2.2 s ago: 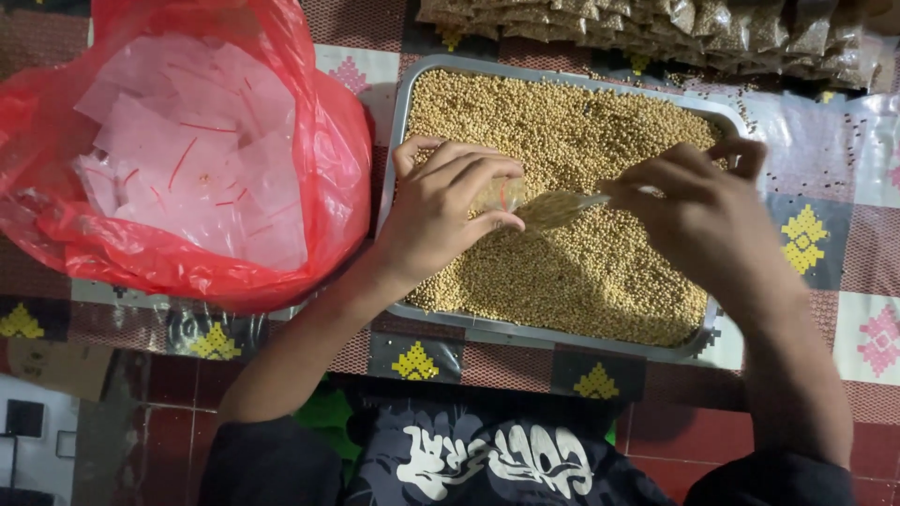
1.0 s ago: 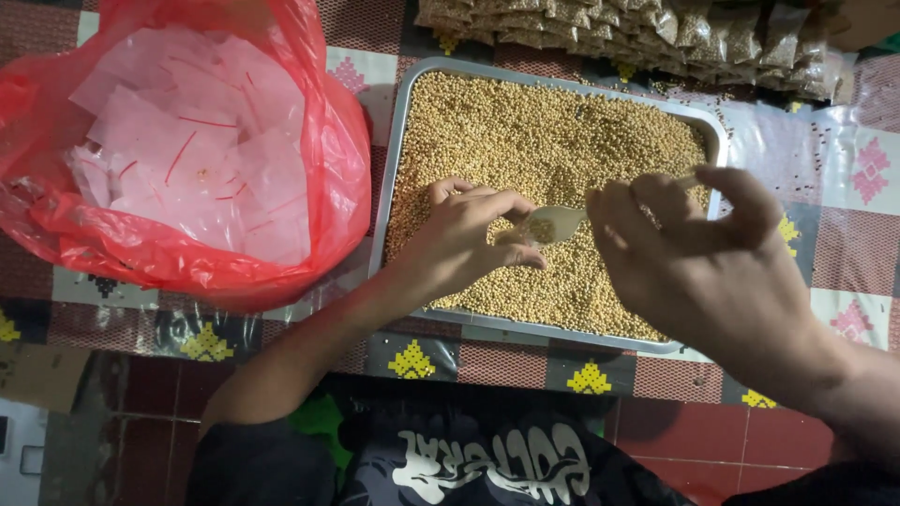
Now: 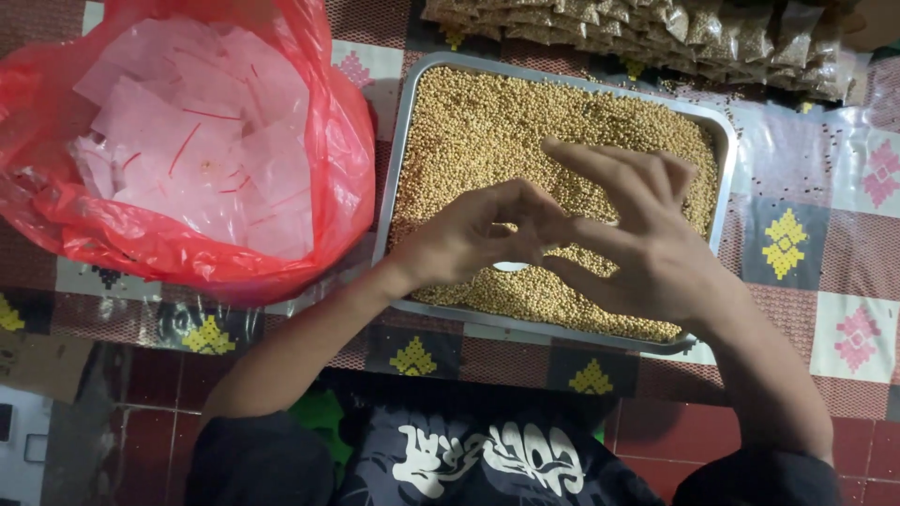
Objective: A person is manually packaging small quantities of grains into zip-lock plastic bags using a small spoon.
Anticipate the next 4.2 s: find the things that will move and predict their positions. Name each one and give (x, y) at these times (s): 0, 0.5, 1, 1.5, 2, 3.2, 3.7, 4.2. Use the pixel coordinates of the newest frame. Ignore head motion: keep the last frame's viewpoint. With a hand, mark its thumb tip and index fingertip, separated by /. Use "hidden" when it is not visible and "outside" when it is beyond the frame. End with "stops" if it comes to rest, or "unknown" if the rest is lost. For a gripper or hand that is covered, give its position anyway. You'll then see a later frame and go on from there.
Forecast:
small clear zip-lock bag: (523, 232) (527, 220) (531, 204) (532, 207) (534, 224) (533, 211) stops
left hand: (549, 251)/(558, 229) (547, 240)/(537, 171) (535, 214)/(529, 194) (541, 218)/(530, 197) (533, 220)/(529, 208) (540, 212)/(518, 199) (539, 218)/(531, 195) (541, 222)/(533, 204)
right hand: (545, 268)/(541, 237) (551, 241)/(555, 226) (542, 222)/(548, 199) (542, 216)/(553, 208) (539, 236)/(549, 227) (542, 214)/(553, 206) (547, 218)/(558, 205) (545, 219)/(555, 214)

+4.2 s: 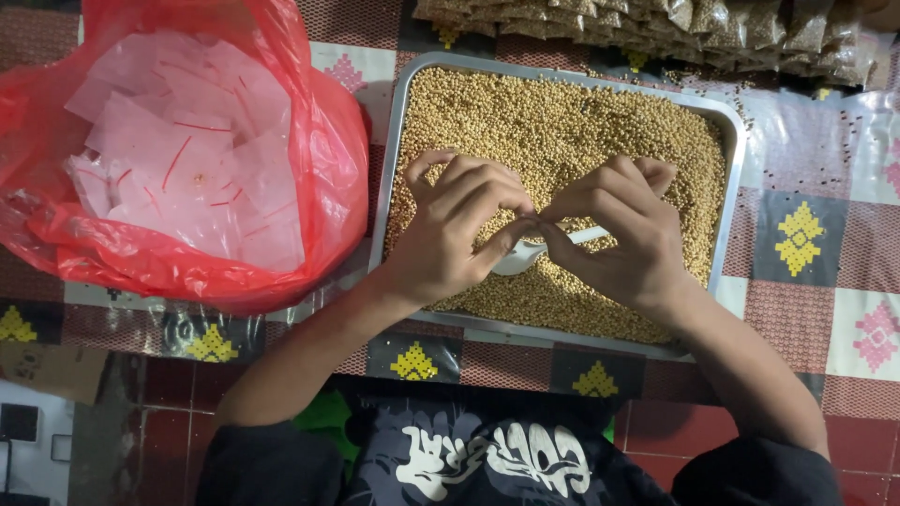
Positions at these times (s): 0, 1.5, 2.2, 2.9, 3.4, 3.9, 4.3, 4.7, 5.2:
small clear zip-lock bag: (534, 219) (522, 220) (556, 207) hidden hidden hidden hidden hidden hidden
small clear zip-lock bag: hidden hidden hidden hidden hidden hidden (211, 157) (553, 201) (525, 203)
left hand: (538, 227)/(527, 210) (514, 210)/(504, 209) (519, 199)/(512, 167) (512, 205)/(511, 174) (349, 289)/(334, 260) (270, 194)/(273, 164) (188, 181)/(177, 136) (529, 197)/(531, 152) (511, 208)/(507, 156)
right hand: (541, 224)/(550, 220) (528, 251)/(535, 234) (547, 215)/(561, 179) (719, 12)/outside (792, 6)/(777, 1) (773, 182)/(742, 166) (732, 214)/(697, 193) (569, 230)/(583, 209) (558, 211)/(577, 173)

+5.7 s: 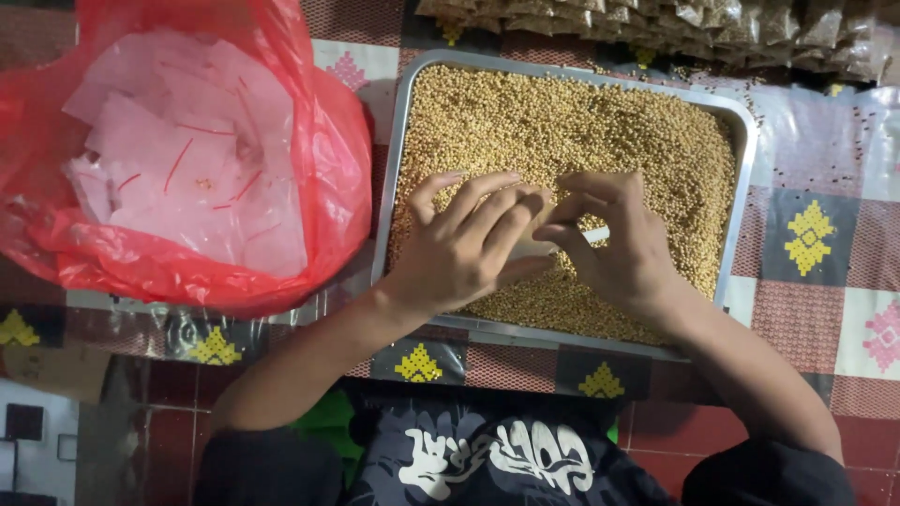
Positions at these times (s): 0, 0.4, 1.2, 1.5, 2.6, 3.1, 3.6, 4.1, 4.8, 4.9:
white plastic spoon: (591, 235) (591, 235) (556, 236) (641, 236) (605, 220) (588, 226) (621, 222) (532, 233) (626, 196) (631, 196)
small clear zip-lock bag: (532, 235) (529, 231) (506, 207) (507, 205) (512, 211) (525, 231) (521, 220) (475, 185) (510, 214) (515, 220)
left hand: (563, 253)/(531, 200) (557, 255)/(530, 189) (531, 245)/(531, 175) (495, 231)/(535, 187) (529, 241)/(515, 179) (544, 242)/(531, 203) (546, 258)/(535, 188) (462, 188)/(509, 170) (538, 232)/(536, 199) (545, 243)/(535, 194)
right hand: (551, 215)/(575, 181) (553, 221)/(561, 178) (572, 251)/(559, 241) (683, 259)/(658, 245) (640, 222)/(624, 220) (626, 256)/(598, 234) (646, 256)/(655, 218) (564, 235)/(530, 232) (662, 208)/(649, 198) (664, 210)/(652, 195)

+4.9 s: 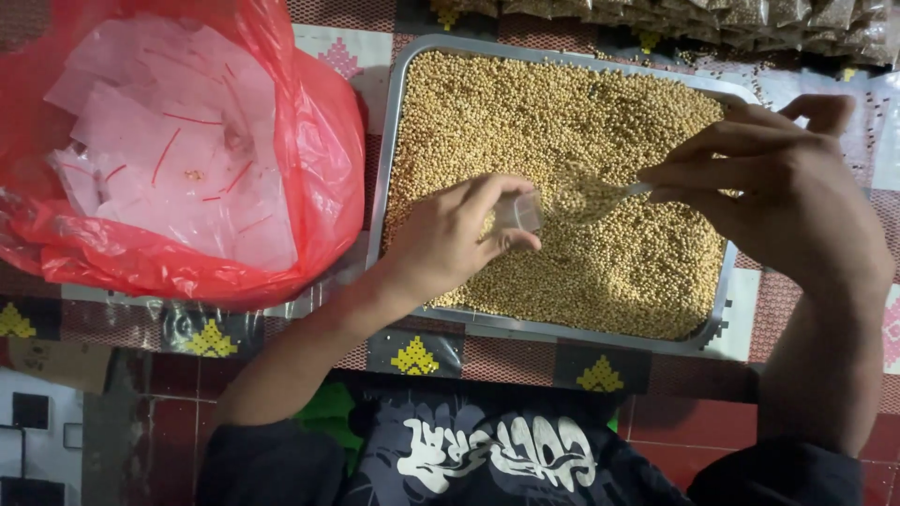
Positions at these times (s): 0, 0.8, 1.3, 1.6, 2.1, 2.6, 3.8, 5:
white plastic spoon: (630, 191) (585, 234) (544, 227) (607, 193) (597, 228) (646, 217) (593, 224) (593, 224)
small clear zip-lock bag: (510, 215) (526, 235) (474, 176) (508, 209) (530, 234) (526, 228) (538, 219) (538, 227)
left hand: (541, 239)/(532, 189) (551, 267)/(544, 208) (467, 187)/(498, 150) (525, 220)/(525, 193) (552, 273)/(541, 218) (548, 260)/(553, 206) (531, 233)/(524, 204) (535, 238)/(525, 219)
right hand: (664, 205)/(653, 189) (646, 275)/(641, 247) (586, 222)/(560, 222) (645, 201)/(629, 198) (640, 254)/(623, 244) (693, 235)/(680, 222) (561, 217)/(567, 212) (538, 230)/(548, 222)

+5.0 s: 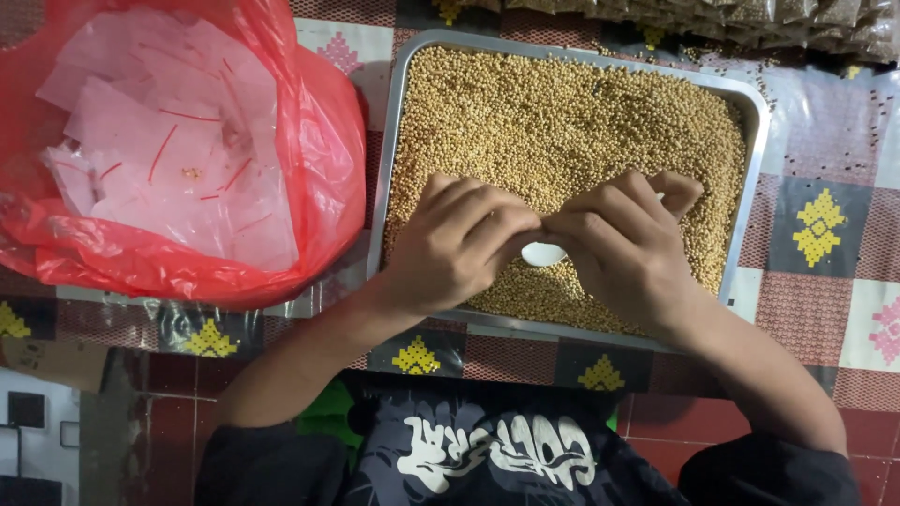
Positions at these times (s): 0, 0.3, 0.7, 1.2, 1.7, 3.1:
small clear zip-lock bag: (543, 229) (546, 243) (547, 253) (543, 258) (540, 257) (528, 230)
left hand: (540, 240)/(530, 221) (538, 260)/(542, 245) (532, 250)/(537, 249) (542, 259)/(530, 250) (538, 252)/(532, 243) (514, 230)/(508, 232)
right hand: (543, 231)/(553, 224) (570, 236)/(563, 231) (547, 256)/(557, 244) (556, 251)/(561, 256) (552, 248)/(558, 250) (524, 259)/(538, 223)

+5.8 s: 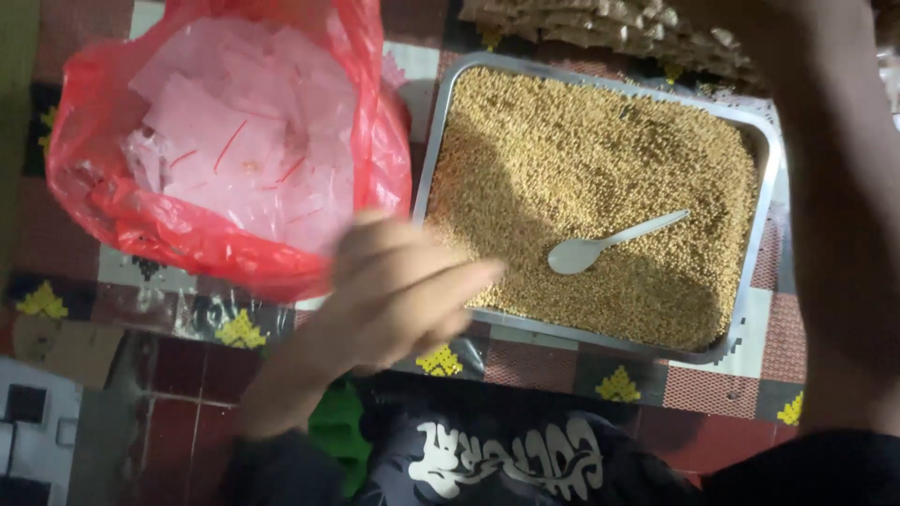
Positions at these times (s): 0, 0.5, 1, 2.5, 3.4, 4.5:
white plastic spoon: (613, 240) (613, 240) (613, 240) (613, 240) (613, 240) (713, 96)
small clear zip-lock bag: hidden hidden (270, 150) (588, 189) (575, 239) (555, 205)
left hand: (477, 295)/(487, 270) (295, 190)/(304, 154) (270, 176)/(276, 133) (552, 195)/(550, 181) (594, 245)/(592, 187) (572, 250)/(575, 170)

